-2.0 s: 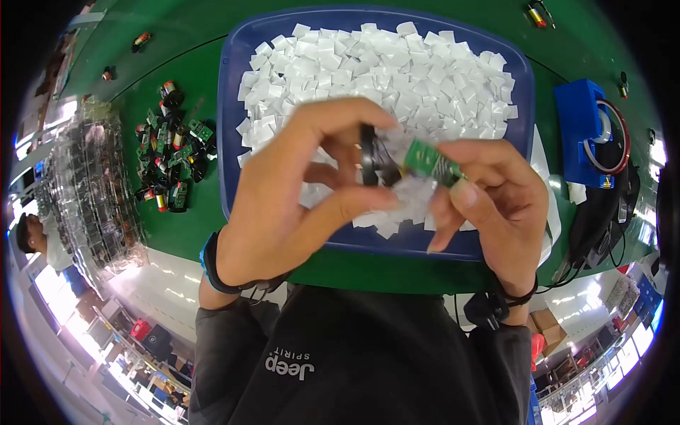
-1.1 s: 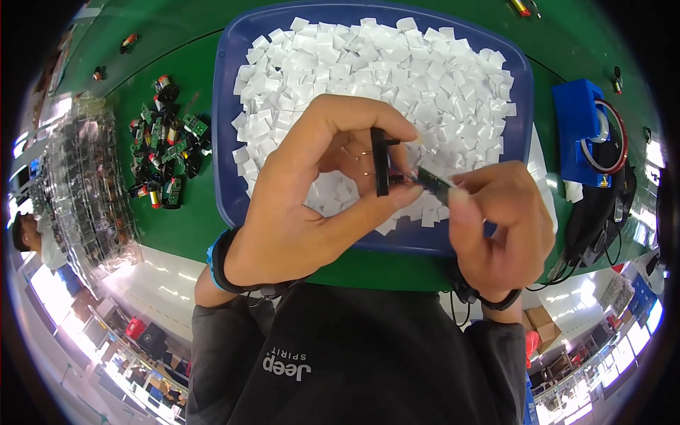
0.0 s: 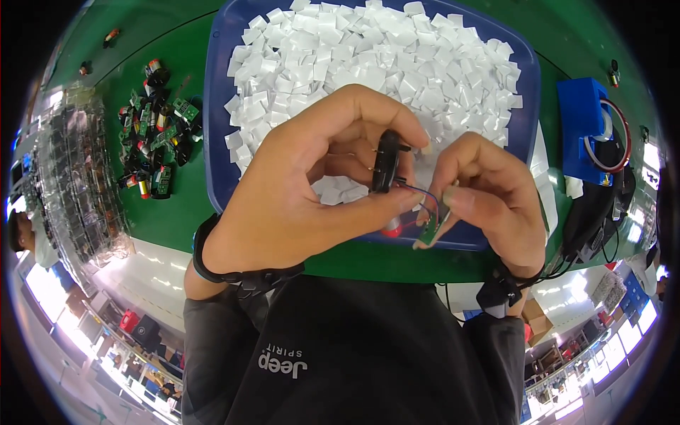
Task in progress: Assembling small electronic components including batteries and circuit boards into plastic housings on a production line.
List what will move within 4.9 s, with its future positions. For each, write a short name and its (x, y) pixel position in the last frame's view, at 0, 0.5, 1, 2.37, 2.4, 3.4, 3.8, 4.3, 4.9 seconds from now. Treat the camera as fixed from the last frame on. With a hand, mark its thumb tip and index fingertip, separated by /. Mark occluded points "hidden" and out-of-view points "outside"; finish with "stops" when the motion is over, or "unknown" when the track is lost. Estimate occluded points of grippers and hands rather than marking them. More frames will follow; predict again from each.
battery and circuit board assembly with black cap: (404, 191) (398, 199) (441, 229) (456, 182) (456, 181) (453, 168) (424, 151) (427, 170) (427, 174)
left hand: (399, 203)/(410, 133) (407, 185)/(412, 137) (407, 243)/(420, 160) (421, 215)/(424, 132) (421, 215)/(424, 131) (414, 189)/(430, 129) (398, 183)/(403, 103) (391, 186)/(412, 114) (389, 186)/(410, 131)
right hand: (449, 202)/(438, 174) (440, 257)/(457, 219) (487, 276)/(525, 178) (494, 180)/(500, 128) (493, 181)/(500, 130) (469, 177)/(500, 158) (461, 167)/(492, 139) (463, 183)/(488, 173) (454, 187)/(484, 172)

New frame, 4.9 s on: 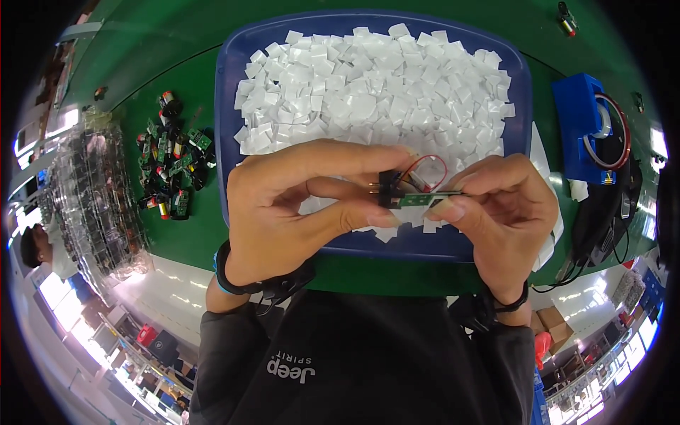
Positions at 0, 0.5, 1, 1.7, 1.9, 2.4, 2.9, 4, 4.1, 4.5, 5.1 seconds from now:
battery and circuit board assembly with black cap: (412, 192) (409, 204) (396, 201) (400, 189) (401, 192) (411, 210) (400, 218) (397, 185) (403, 191) (426, 209) (391, 84)
left hand: (378, 206)/(392, 155) (384, 218)/(394, 171) (387, 215)/(390, 193) (379, 222)/(384, 161) (377, 217)/(376, 167) (379, 209)/(392, 194) (382, 193)/(416, 182) (389, 209)/(390, 152) (387, 210)/(388, 153) (398, 221)/(409, 172) (386, 116)/(388, 80)
right hand: (439, 203)/(469, 186) (425, 226)/(460, 196) (424, 230)/(457, 214) (428, 226)/(443, 212) (434, 208)/(450, 180) (427, 212)/(442, 193) (420, 228)/(432, 220) (445, 215)/(483, 188) (418, 247)/(452, 206) (415, 230)/(433, 203) (402, 210)/(413, 174)

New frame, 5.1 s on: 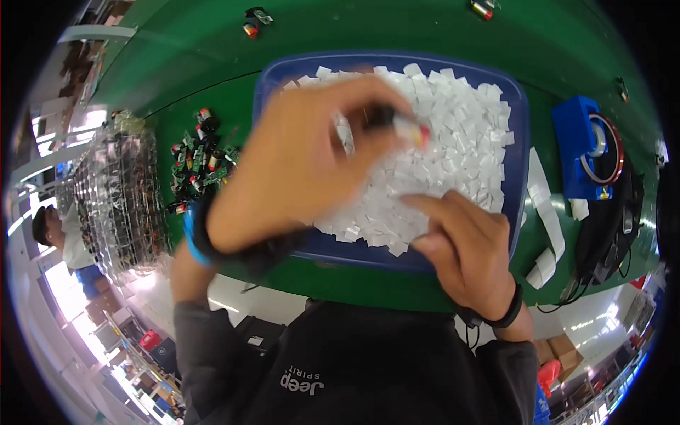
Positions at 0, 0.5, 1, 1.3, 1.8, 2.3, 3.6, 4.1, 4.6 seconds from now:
battery and circuit board assembly with black cap: (395, 123) (291, 12) stops
battery and circuit board assembly with black cap: (255, 22) (248, 34) (382, 173) (402, 212) (403, 194) (404, 200) (408, 222) (395, 226) (403, 224)
left hand: (396, 146)/(399, 115) (242, 22)/(236, 17) (356, 182)/(377, 124) (376, 234)/(410, 182) (364, 221)/(384, 209) (356, 234)/(369, 234) (381, 218)/(401, 193) (389, 255)/(404, 206) (392, 249)/(394, 198)
right hand: (409, 227)/(418, 195) (418, 232)/(416, 211) (422, 234)/(433, 201) (427, 238)/(426, 224) (428, 234)/(431, 223) (464, 185)/(465, 171) (429, 235)/(432, 225) (430, 235)/(428, 235) (411, 252)/(432, 228)

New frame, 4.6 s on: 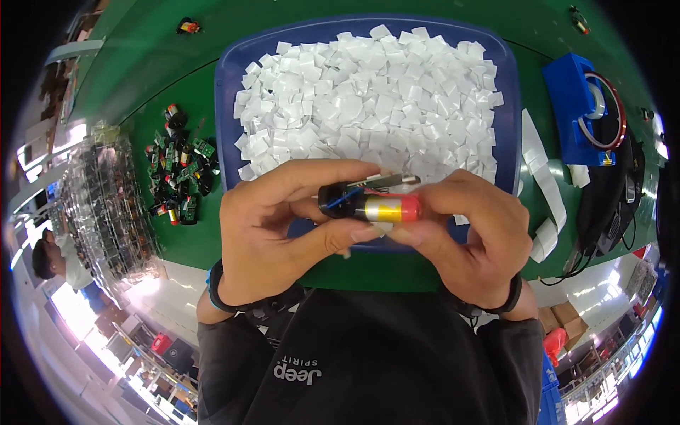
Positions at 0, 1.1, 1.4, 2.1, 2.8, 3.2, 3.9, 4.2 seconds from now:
battery and circuit board assembly with black cap: (370, 202) (376, 197) (373, 214) (157, 56) stops
battery and circuit board assembly with black cap: hidden hidden hidden outside (387, 162) (384, 162) (387, 173) (385, 172)
left hand: (370, 230)/(367, 172) (360, 209)/(369, 174) (362, 222)/(373, 192) outside (351, 183)/(363, 139) (338, 191)/(370, 187) (363, 214)/(360, 169) (360, 206)/(358, 167)
right hand: (393, 232)/(414, 204) (416, 188)/(427, 177) (410, 199)/(420, 187) (412, 184)/(410, 166) (413, 195)/(411, 166) (419, 188)/(413, 157) (416, 197)/(420, 175) (440, 154)/(444, 109)

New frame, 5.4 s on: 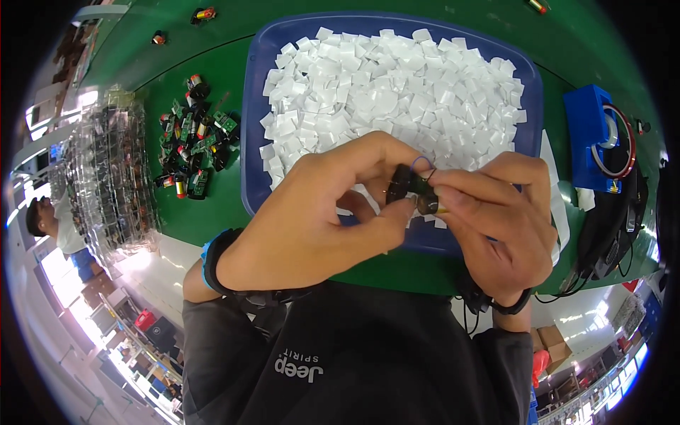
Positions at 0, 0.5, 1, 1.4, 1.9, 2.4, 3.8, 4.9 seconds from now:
battery and circuit board assembly with black cap: (414, 190) (426, 172) (435, 192) (408, 106) (187, 35) stops
battery and circuit board assembly with black cap: hidden hidden hidden hidden hidden (205, 101) (412, 132) (431, 175)
left hand: (399, 215)/(414, 170) (406, 195)/(412, 141) (403, 205)/(424, 163) (402, 124)/(403, 83) (206, 68)/(205, 40) (202, 102)/(205, 80) (392, 170)/(406, 125) (400, 185)/(412, 152)
right hand: (436, 206)/(451, 193) (448, 221)/(484, 191) (428, 218)/(445, 191) (455, 191)/(435, 170) (427, 214)/(423, 175) (416, 213)/(413, 186) (434, 181)/(450, 157) (444, 200)/(458, 150)

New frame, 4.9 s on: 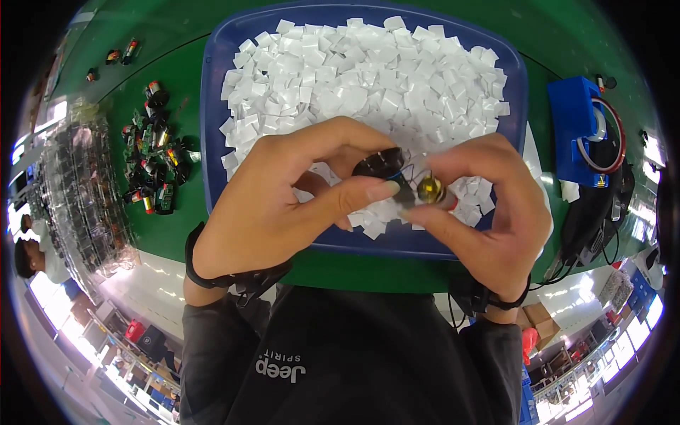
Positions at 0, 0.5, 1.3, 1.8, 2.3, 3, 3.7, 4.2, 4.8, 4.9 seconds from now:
battery and circuit board assembly with black cap: (406, 181) (399, 209) (407, 191) (390, 195) (396, 184) (401, 185) (413, 192) (390, 179) (395, 202) (396, 204)
left hand: (372, 194)/(384, 155) (371, 217)/(380, 178) (385, 194)/(392, 155) (376, 212)/(413, 173) (384, 204)/(412, 166) (392, 213)/(392, 144) (392, 198)/(414, 147) (393, 204)/(390, 150) (387, 235)/(392, 187) (390, 238)/(395, 193)
right hand: (421, 206)/(436, 153) (416, 208)/(424, 189) (422, 211)/(436, 198) (415, 208)/(423, 202) (424, 206)/(422, 194) (404, 229)/(440, 169) (421, 214)/(460, 178) (415, 214)/(445, 166) (417, 243)/(435, 189) (415, 242)/(433, 186)

